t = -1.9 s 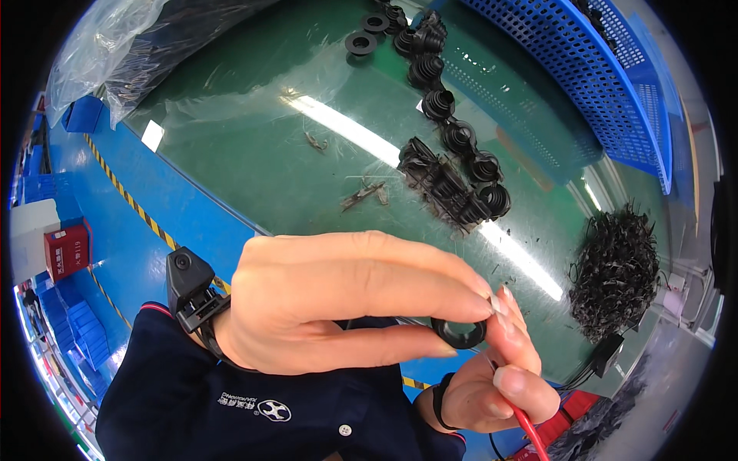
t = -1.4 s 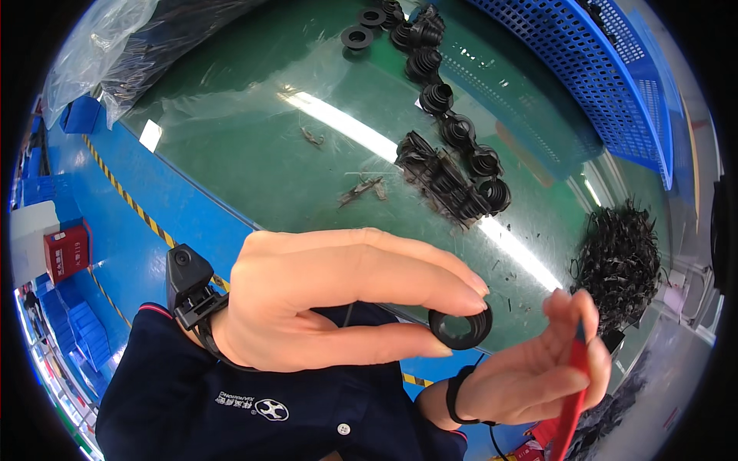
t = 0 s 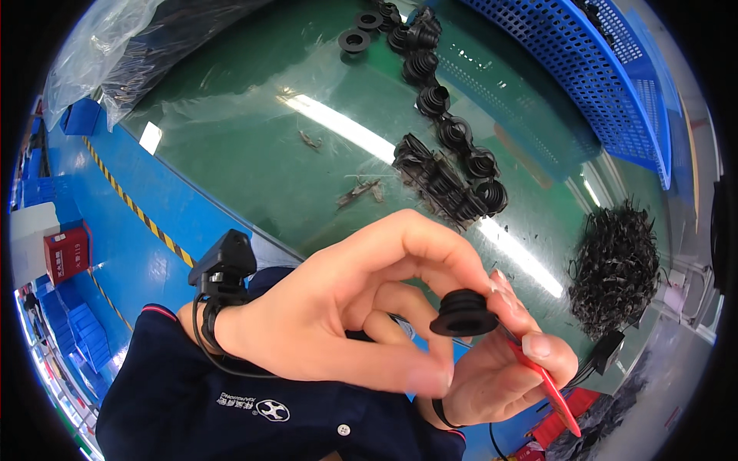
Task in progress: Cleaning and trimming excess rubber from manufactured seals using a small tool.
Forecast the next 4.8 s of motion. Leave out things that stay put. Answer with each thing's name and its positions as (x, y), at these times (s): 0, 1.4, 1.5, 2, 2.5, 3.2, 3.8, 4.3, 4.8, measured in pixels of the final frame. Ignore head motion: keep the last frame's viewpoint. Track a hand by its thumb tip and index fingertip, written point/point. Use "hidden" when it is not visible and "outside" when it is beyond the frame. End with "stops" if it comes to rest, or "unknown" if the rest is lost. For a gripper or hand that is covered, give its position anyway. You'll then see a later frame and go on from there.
black ribbed rubber seal: (464, 315) (462, 339) (459, 337) (460, 339) (466, 325) (462, 343) stops
red-handled trimming tool: (545, 383) (535, 393) (527, 401) (532, 396) (517, 392) (531, 396) (537, 400) (526, 400) (546, 392)
left hand: (447, 338)/(463, 275) (420, 362)/(448, 301) (420, 362)/(446, 301) (424, 368)/(446, 306) (436, 348)/(448, 297) (436, 371)/(455, 312) (438, 359)/(461, 308) (430, 366)/(462, 315) (426, 360)/(466, 313)
right hand: (532, 390)/(520, 341) (490, 368)/(509, 354) (479, 363)/(502, 353) (495, 385)/(503, 359) (491, 353)/(511, 341) (494, 374)/(504, 364) (519, 387)/(508, 363) (509, 363)/(518, 349) (518, 385)/(514, 357)

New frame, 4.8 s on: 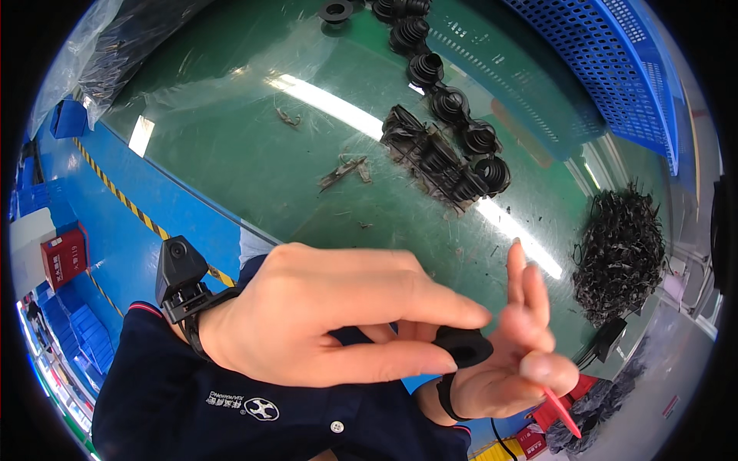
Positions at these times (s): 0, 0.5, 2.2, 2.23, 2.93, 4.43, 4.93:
black ribbed rubber seal: (462, 347) (445, 313) (447, 323) (446, 324) (437, 340) (436, 349) (432, 354)
red-handled trimming tool: (552, 400) (552, 368) (547, 349) (546, 350) (548, 372) (540, 392) (548, 374)
left hand: (421, 364)/(464, 313) (434, 341)/(473, 261) (409, 345)/(441, 196) unknown
right hand: (522, 391)/(518, 360) (550, 361)/(535, 316) (540, 374)/(518, 328) (538, 373)/(518, 329) (497, 370)/(507, 351) (460, 371)/(490, 359) (467, 355)/(494, 352)

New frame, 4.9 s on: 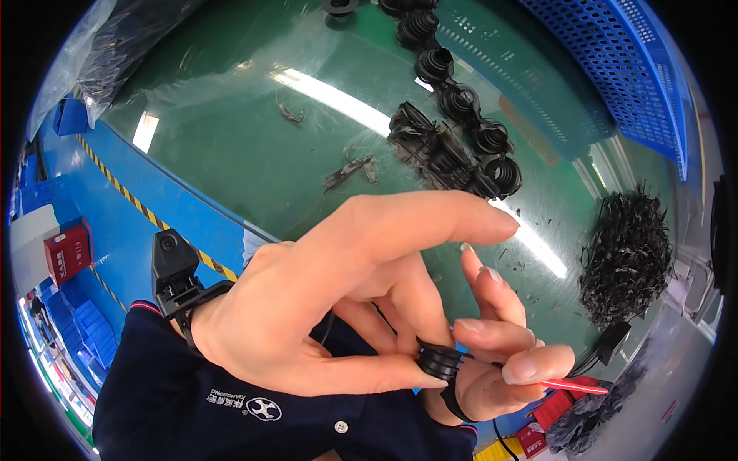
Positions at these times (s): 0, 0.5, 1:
left hand: (398, 368)/(457, 202) (413, 362)/(460, 198) (416, 369)/(470, 209)
right hand: (474, 361)/(501, 359) (459, 356)/(496, 356) (504, 358)/(518, 350)

